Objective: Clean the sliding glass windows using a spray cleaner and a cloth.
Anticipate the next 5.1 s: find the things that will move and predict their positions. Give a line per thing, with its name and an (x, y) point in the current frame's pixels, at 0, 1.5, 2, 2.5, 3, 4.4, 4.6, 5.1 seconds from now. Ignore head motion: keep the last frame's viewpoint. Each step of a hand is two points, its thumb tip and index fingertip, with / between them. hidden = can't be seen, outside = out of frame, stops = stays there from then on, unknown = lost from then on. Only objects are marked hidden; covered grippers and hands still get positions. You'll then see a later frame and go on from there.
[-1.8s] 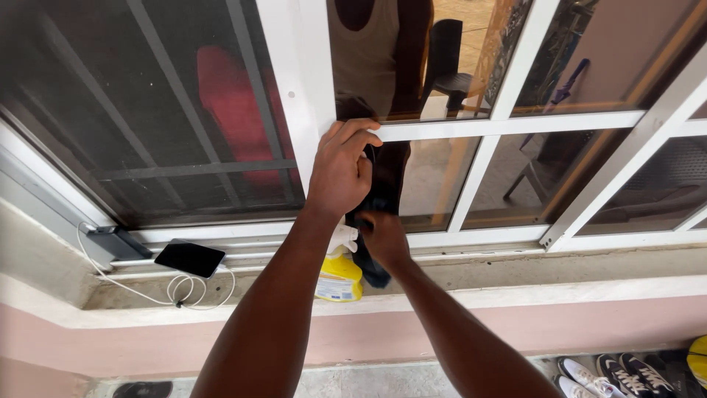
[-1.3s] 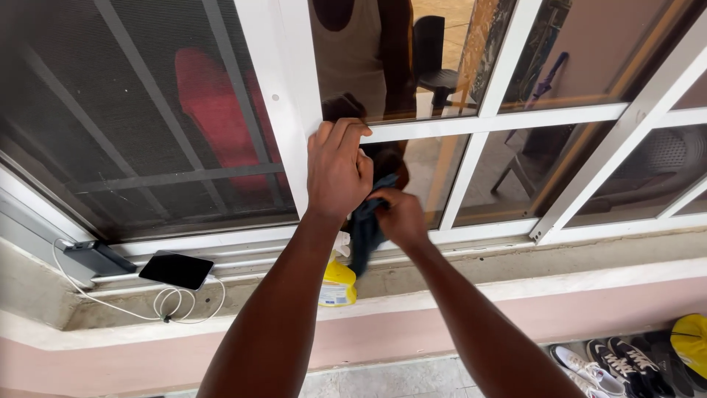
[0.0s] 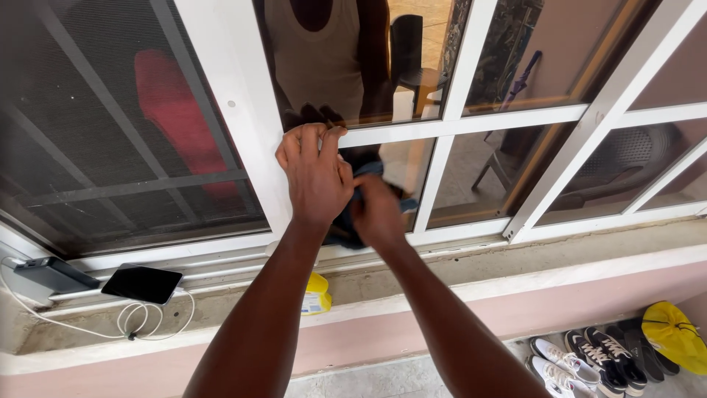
dark blue cleaning cloth: (359, 205) (382, 209) (378, 171) (355, 163) (405, 199) (372, 135) (431, 104) (427, 58)
left hand: (339, 162)/(341, 131) (339, 163)/(347, 131) (334, 165)/(343, 133) (336, 160)/(342, 131) (341, 154)/(341, 135) (312, 148)/(317, 125) (290, 96)/(287, 54) outside
right hand: (371, 197)/(369, 181) (406, 203)/(422, 180) (377, 175)/(387, 160) (326, 201)/(329, 184) (405, 210)/(410, 196) (348, 149)/(324, 109) (431, 89)/(446, 46) (394, 25)/outside

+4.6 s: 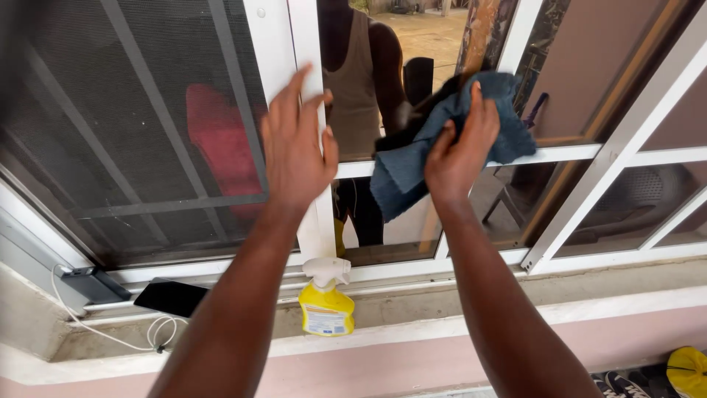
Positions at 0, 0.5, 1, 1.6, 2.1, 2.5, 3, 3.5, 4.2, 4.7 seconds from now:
dark blue cleaning cloth: (442, 142) (439, 104) (446, 63) (386, 3) outside outside outside outside outside outside
left hand: (324, 132)/(324, 99) (355, 27)/outside (355, 35)/outside outside outside outside outside unknown
right hand: (442, 129)/(455, 95) (412, 78)/(436, 42) (391, 47)/outside outside outside outside outside outside outside outside

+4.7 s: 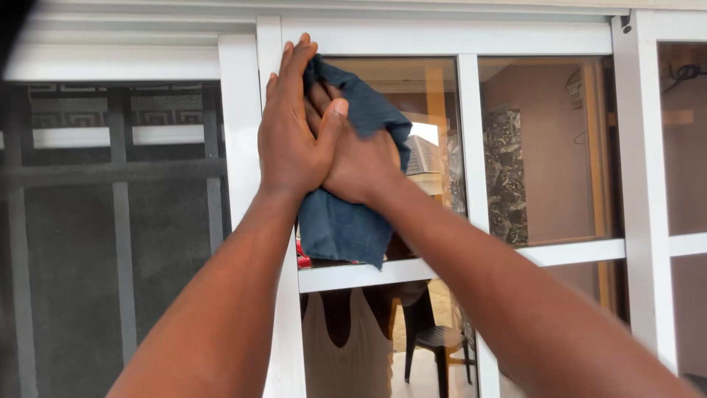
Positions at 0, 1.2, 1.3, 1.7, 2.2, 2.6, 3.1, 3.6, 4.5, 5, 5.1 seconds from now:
dark blue cleaning cloth: (351, 160) (388, 124) (369, 139) (424, 172) (390, 219) (360, 220) (363, 196) (403, 225) (459, 165) (574, 161) (556, 140)
left hand: (339, 106)/(309, 49) (330, 148)/(307, 99) (330, 148)/(302, 98) (331, 144)/(301, 95) (329, 150)/(300, 100) (332, 149)/(304, 101) (332, 149)/(296, 99) (355, 158)/(316, 109) (370, 162)/(330, 117) (459, 179)/(426, 125) (460, 178)/(427, 123)
right hand: (307, 139)/(306, 80) (349, 91)/(380, 46) (323, 118)/(349, 63) (397, 161)/(395, 120) (351, 236)/(354, 184) (311, 234)/(324, 152) (311, 207)/(322, 152) (356, 239)/(376, 170) (437, 139)/(462, 104) (556, 130)/(588, 81) (521, 107)/(576, 67)

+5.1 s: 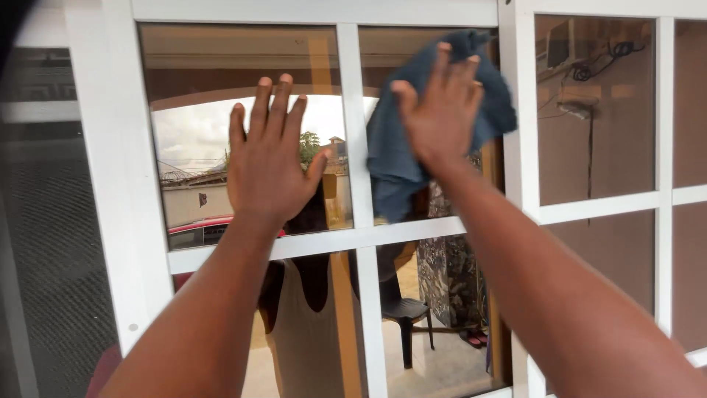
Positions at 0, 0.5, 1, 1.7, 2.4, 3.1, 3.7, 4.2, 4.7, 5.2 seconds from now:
dark blue cleaning cloth: (433, 116) (414, 110) (444, 172) (409, 124) (402, 121) (455, 141) (441, 133) (416, 220) (414, 244) (415, 243)
left hand: (329, 150)/(300, 98) (321, 151)/(301, 101) (336, 139)/(312, 95) (350, 153)/(346, 99) (355, 140)/(344, 97) (365, 140)/(342, 98) (357, 141)/(338, 101) (362, 140)/(344, 100) stops
right hand: (399, 84)/(447, 46) (401, 75)/(440, 43) (425, 142)/(455, 102) (377, 108)/(389, 71) (378, 99)/(383, 58) (413, 135)/(434, 94) (425, 108)/(449, 76) (406, 207)/(397, 185) (410, 226)/(398, 224) (414, 226)/(395, 223)

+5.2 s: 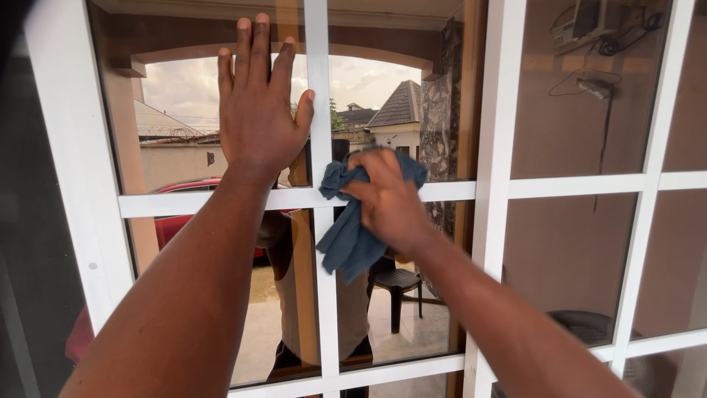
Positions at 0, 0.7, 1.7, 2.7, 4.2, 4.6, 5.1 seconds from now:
dark blue cleaning cloth: (367, 210) (413, 183) (391, 63) (436, 166) (238, 59) (259, 81) (223, 116)
left hand: (310, 90)/(288, 40) (310, 87)/(288, 37) (315, 88)/(293, 34) (307, 87)/(286, 37) (160, 64)/(127, 5) (175, 74)/(141, 15) (187, 88)/(151, 26)
right hand: (368, 190)/(346, 186) (399, 171)/(391, 181) (352, 28)/outside (415, 146)/(435, 104) (187, 45)/outside (229, 62)/(217, 12) (211, 124)/(185, 82)

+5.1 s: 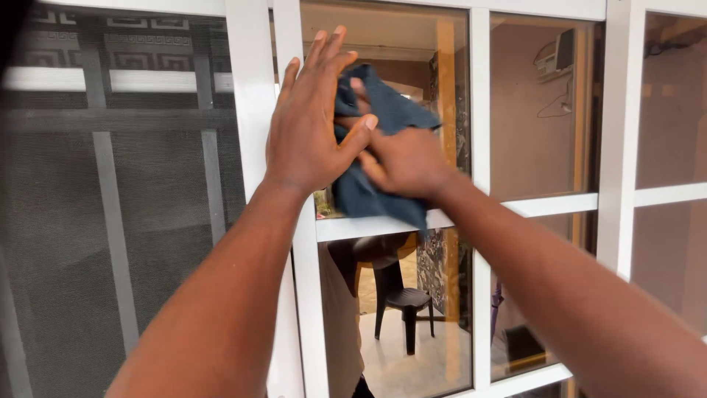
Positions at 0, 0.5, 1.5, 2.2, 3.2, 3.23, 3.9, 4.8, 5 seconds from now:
dark blue cleaning cloth: (381, 146) (375, 159) (438, 143) (400, 180) (378, 144) (377, 150) (408, 202) (484, 160) (470, 146)
left hand: (370, 118)/(352, 57) (371, 108)/(348, 50) (377, 122)/(356, 71) (371, 108)/(341, 57) (382, 107)/(342, 52) (380, 107)/(340, 51) (381, 116)/(344, 58) (379, 123)/(348, 72) (380, 125)/(350, 80)
right hand: (363, 155)/(345, 113) (336, 144)/(348, 91) (406, 125)/(425, 81) (358, 207)/(365, 127) (330, 125)/(341, 66) (329, 137)/(343, 75) (355, 221)/(374, 150) (451, 150)/(453, 113) (447, 115)/(447, 78)

